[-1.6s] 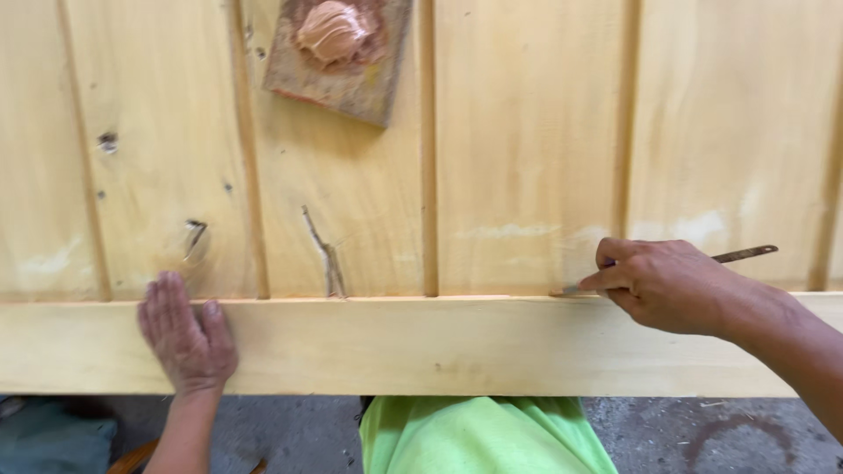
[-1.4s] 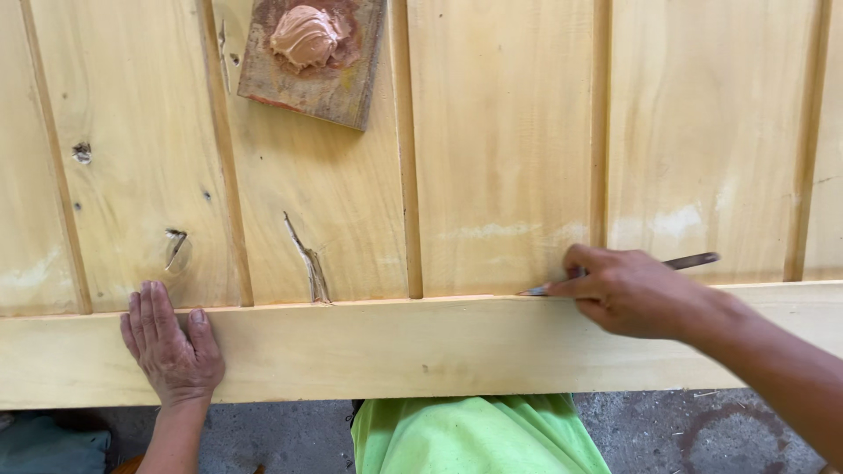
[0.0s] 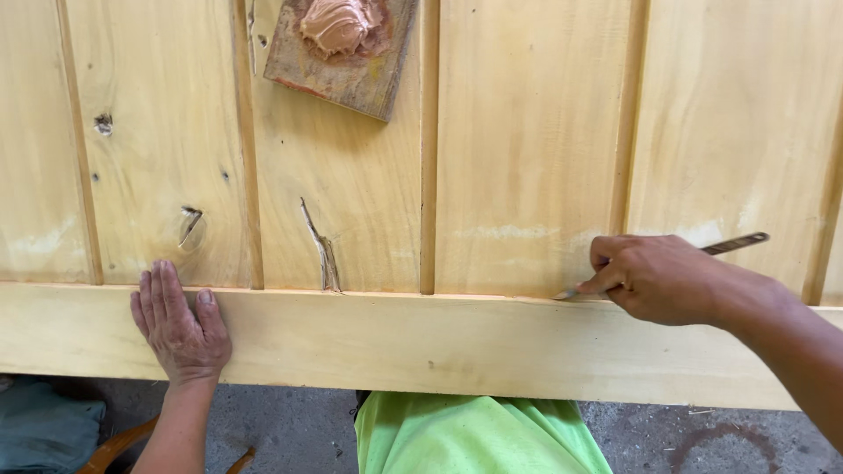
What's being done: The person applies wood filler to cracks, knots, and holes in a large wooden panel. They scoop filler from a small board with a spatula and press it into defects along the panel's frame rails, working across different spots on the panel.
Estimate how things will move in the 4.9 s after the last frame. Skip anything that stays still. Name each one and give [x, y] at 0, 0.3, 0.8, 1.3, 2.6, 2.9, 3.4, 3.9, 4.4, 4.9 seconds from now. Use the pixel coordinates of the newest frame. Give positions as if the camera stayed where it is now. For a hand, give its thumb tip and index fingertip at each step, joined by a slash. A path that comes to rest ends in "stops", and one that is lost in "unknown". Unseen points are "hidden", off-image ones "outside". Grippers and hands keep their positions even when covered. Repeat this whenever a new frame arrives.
thin metal spatula blade: [663, 266] [650, 268] [669, 273] [700, 277] [661, 285] [541, 291] [686, 301] [450, 141] [431, 113] [355, 225]
left hand: [208, 286]/[164, 255] [209, 286]/[166, 255] [208, 285]/[164, 256] [211, 290]/[166, 259] [210, 290]/[168, 259] [212, 292]/[175, 263] [219, 297]/[185, 267] [233, 292]/[193, 265] [236, 292]/[200, 265] [338, 248]/[354, 230]
right hand: [597, 289]/[564, 300] [581, 289]/[550, 300] [602, 293]/[570, 300] [621, 296]/[590, 299] [599, 292]/[576, 286] [494, 296]/[468, 291] [622, 320]/[599, 312] [408, 120]/[393, 100] [386, 94]/[376, 72] [354, 231]/[365, 174]

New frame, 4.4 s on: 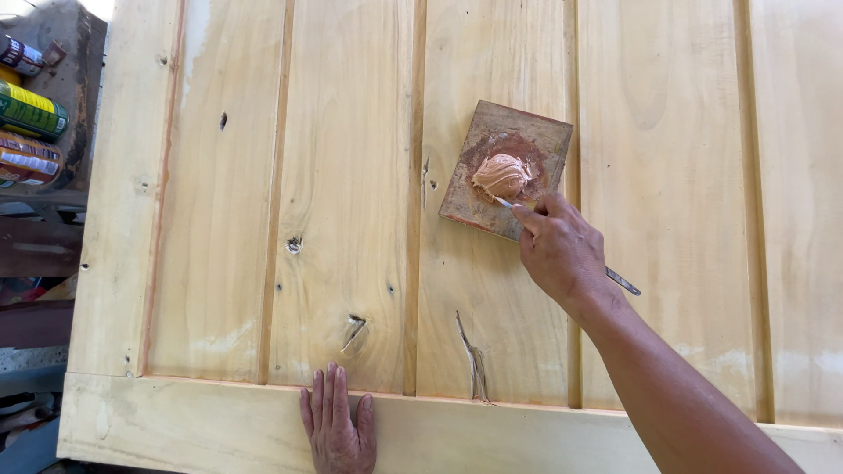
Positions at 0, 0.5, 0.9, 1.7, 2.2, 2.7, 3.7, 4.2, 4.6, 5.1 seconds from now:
thin metal spatula blade: [568, 245] [498, 341] [609, 383] [604, 386] [603, 383] [627, 391] [645, 396] [653, 392] [637, 392] [608, 399]
left hand: [366, 397]/[337, 370] [481, 361]/[486, 342] [611, 387]/[627, 373] [642, 410]/[657, 415] [661, 415]/[675, 421] [659, 417]/[687, 411] [674, 414]/[700, 420] [702, 418]/[718, 424] [692, 421]/[714, 421] [647, 428]/[671, 427]
right hand: [528, 229]/[515, 211] [507, 348]/[512, 296] outside outside outside outside outside outside outside outside

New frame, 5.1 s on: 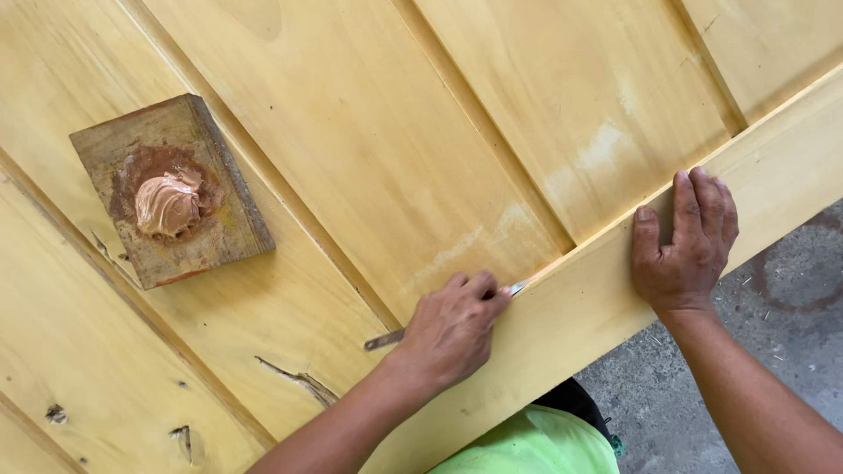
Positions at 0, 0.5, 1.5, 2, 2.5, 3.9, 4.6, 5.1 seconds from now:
thin metal spatula blade: [445, 315] [464, 306] [434, 326] [616, 229] [624, 202] [299, 236] outside outside
small wooden board with pink filler: [171, 191] [171, 191] [171, 191] [171, 191] [171, 191] [170, 191] outside outside
left hand: [486, 317]/[508, 297] [507, 304]/[522, 288] [438, 315]/[440, 286] [410, 404]/[389, 381] [397, 405]/[374, 383] [33, 176]/[80, 168] outside [389, 132]/[323, 103]
right hand: [636, 199]/[678, 163] [642, 200]/[678, 166] [505, 325]/[505, 273] [574, 261]/[538, 264] [586, 247]/[558, 255] [194, 226]/[186, 215] outside outside

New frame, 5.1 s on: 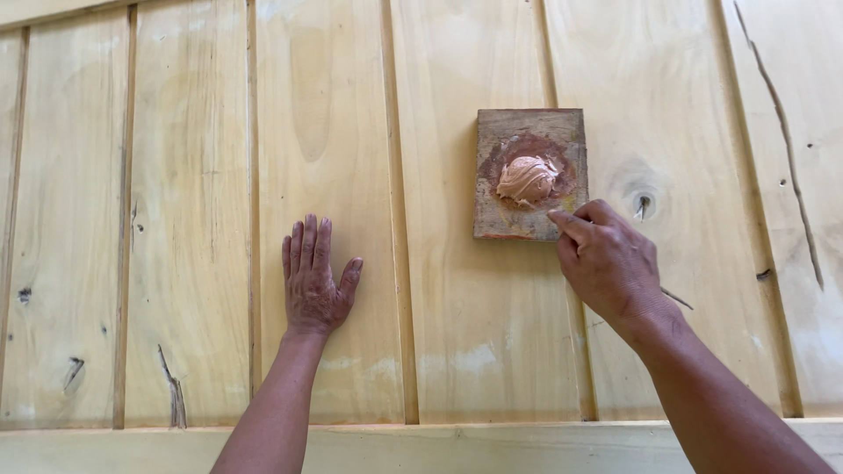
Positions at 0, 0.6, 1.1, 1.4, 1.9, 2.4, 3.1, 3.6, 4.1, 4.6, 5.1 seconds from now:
thin metal spatula blade: [616, 259] [594, 387] [638, 369] [624, 396] [664, 332] [598, 392] [525, 386] [527, 379] [524, 392] [513, 379] [513, 398]
left hand: [360, 256]/[326, 213] [358, 250]/[325, 211] [354, 256]/[322, 219] [356, 260]/[322, 223] [521, 423]/[530, 339] [366, 285]/[317, 246] [361, 280]/[321, 243] [359, 278]/[321, 243] [359, 276]/[318, 242] stops
right hand: [562, 234]/[552, 218] [530, 388]/[516, 376] [593, 370]/[577, 356] [590, 399]/[565, 382] [633, 331]/[611, 309] [555, 414]/[536, 411] [505, 406]/[473, 416] [499, 410]/[476, 415] [483, 416]/[463, 412] [483, 410]/[460, 410] [465, 418]/[448, 418]

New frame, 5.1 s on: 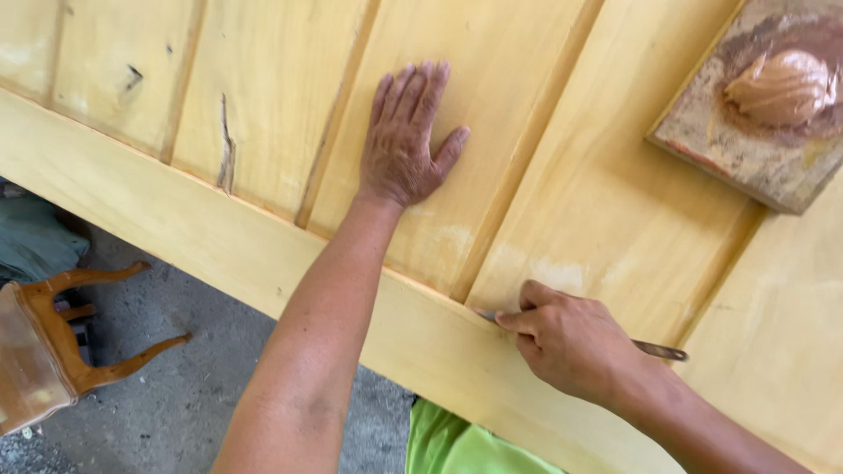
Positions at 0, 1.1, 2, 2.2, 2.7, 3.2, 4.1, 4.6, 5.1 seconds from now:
thin metal spatula blade: [581, 334] [682, 383] [559, 335] [637, 367] [564, 332] [648, 364] [839, 254] [824, 234] [722, 411]
left hand: [464, 126]/[440, 60] [462, 131]/[439, 65] [457, 128]/[436, 63] [458, 130]/[437, 66] [456, 128]/[436, 64] [462, 130]/[441, 66] [451, 137]/[436, 72] stops
right hand: [518, 327]/[495, 317] [615, 379]/[578, 362] [514, 330]/[488, 318] [580, 365]/[550, 353] [513, 331]/[489, 320] [573, 347]/[552, 327] [780, 209]/[769, 186] [774, 184]/[760, 163] [654, 394]/[626, 376]

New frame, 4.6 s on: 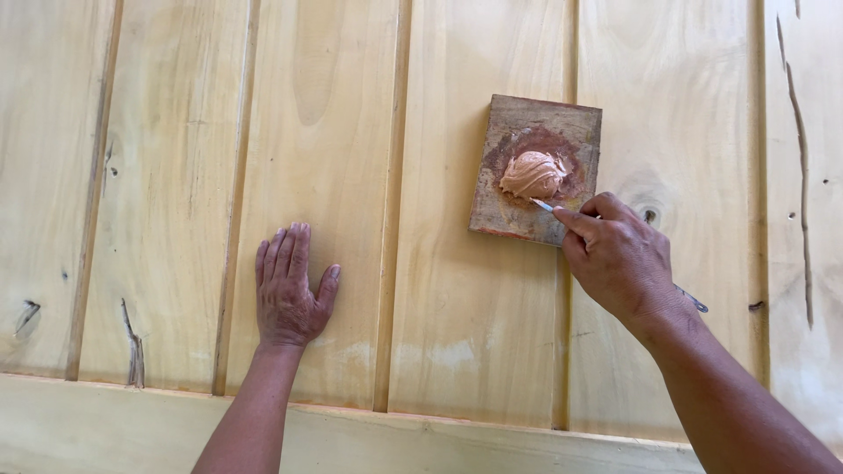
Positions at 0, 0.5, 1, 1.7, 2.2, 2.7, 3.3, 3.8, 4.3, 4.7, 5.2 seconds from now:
thin metal spatula blade: [619, 254] [627, 421] [607, 410] [579, 399] [555, 408] [585, 409] [478, 369] [445, 403] [450, 397] stops
left hand: [334, 266]/[302, 225] [332, 265]/[300, 225] [332, 264]/[302, 223] [337, 262]/[304, 220] [335, 264]/[305, 223] [330, 262]/[305, 222] [492, 364]/[501, 352] [469, 427]/[504, 421] [469, 423]/[502, 409] [471, 415]/[501, 419] [487, 427]/[503, 427]
right hand: [572, 230]/[560, 217] [574, 428]/[551, 419] [558, 424]/[522, 423] [533, 413]/[489, 422] [519, 429]/[491, 430] [541, 428]/[499, 424] [588, 418]/[634, 377] [671, 433]/[732, 427] [679, 436]/[737, 430] [686, 436]/[753, 437] [688, 438]/[754, 437]

